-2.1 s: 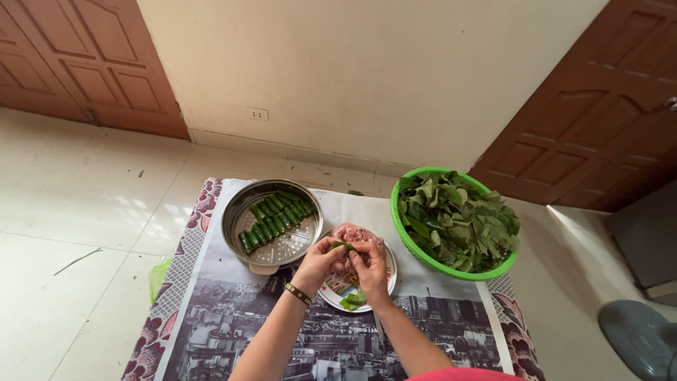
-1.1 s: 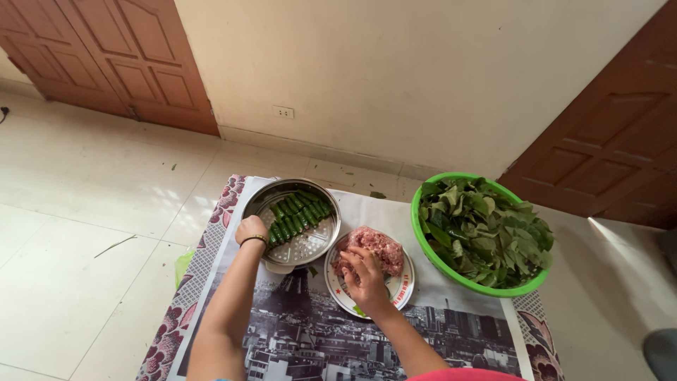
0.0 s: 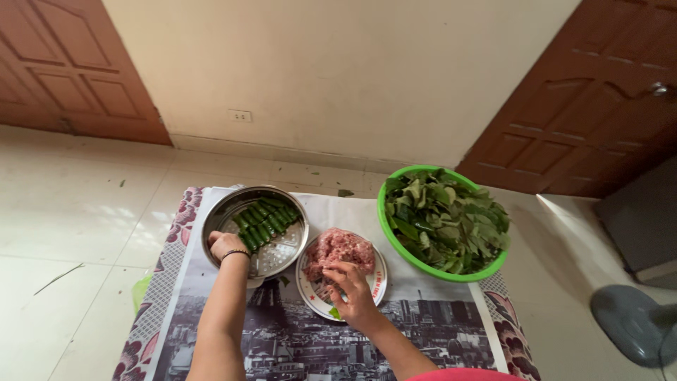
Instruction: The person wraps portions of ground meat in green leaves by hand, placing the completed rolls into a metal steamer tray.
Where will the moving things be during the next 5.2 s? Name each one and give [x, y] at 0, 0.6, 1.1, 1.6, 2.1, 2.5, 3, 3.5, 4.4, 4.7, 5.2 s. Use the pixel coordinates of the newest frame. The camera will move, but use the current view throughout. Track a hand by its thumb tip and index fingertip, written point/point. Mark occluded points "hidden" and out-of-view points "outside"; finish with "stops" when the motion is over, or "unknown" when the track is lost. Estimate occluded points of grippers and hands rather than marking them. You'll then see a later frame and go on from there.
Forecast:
broad green wrapping leaf: hidden hidden [384, 254] [362, 266] [353, 278] [349, 263] [349, 269] [346, 273] [322, 270] [311, 278] [312, 280]
metal spoon: hidden [364, 323] [364, 323] [364, 323] [364, 323] [364, 323] [364, 323] [362, 317] [358, 309] [364, 295] [353, 286]
left hand: [232, 240]/[223, 241] [262, 226]/[263, 229] [376, 250]/[371, 243] [353, 271]/[353, 269] [345, 276]/[348, 273] [345, 266]/[352, 260] [346, 270]/[348, 263] [344, 272]/[346, 267] [319, 266]/[319, 264] [306, 274]/[308, 274] [307, 275]/[309, 277]
right hand: [329, 289]/[326, 272] [405, 227]/[405, 221] [396, 244]/[391, 241] [369, 273]/[371, 257] [363, 285]/[369, 262] [353, 286]/[354, 259] [360, 264]/[356, 267] [363, 265]/[354, 268] [353, 298]/[360, 276] [372, 318]/[368, 295] [366, 305]/[357, 286]

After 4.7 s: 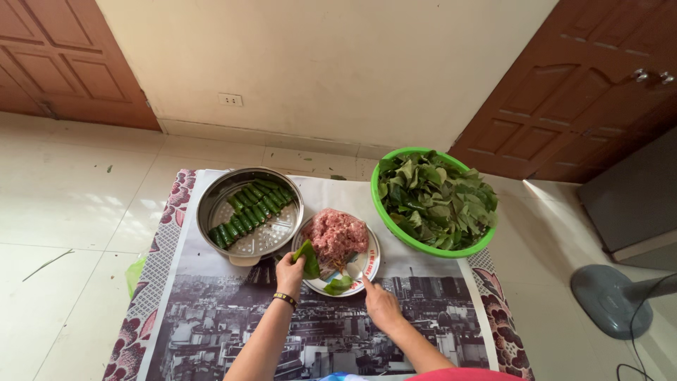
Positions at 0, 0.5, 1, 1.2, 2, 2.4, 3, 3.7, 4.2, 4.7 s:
broad green wrapping leaf: [308, 258] [309, 260] [316, 259] [314, 259] [313, 259] [316, 262] [324, 265] [322, 262] [333, 269] [334, 264]
metal spoon: [360, 272] [350, 263] [356, 264] [355, 263] [383, 285] hidden hidden hidden hidden hidden
small portion of ground meat: hidden hidden hidden hidden [336, 262] [335, 258] [325, 246] [322, 247] [330, 249] [333, 244]
left hand: [304, 254]/[305, 255] [305, 255]/[306, 257] [312, 254]/[313, 255] [310, 253]/[312, 254] [308, 254]/[309, 255] [313, 257]/[313, 254] [322, 242]/[329, 245] [319, 253]/[321, 244] [329, 255]/[335, 245] [328, 246]/[333, 244]
right hand: [367, 294]/[364, 273] [362, 281]/[353, 264] [366, 279]/[358, 263] [369, 277]/[360, 264] [342, 269]/[339, 259] [335, 260]/[335, 256] [332, 253]/[329, 235] [338, 249]/[337, 246] [335, 253]/[331, 241] [344, 247]/[339, 239]

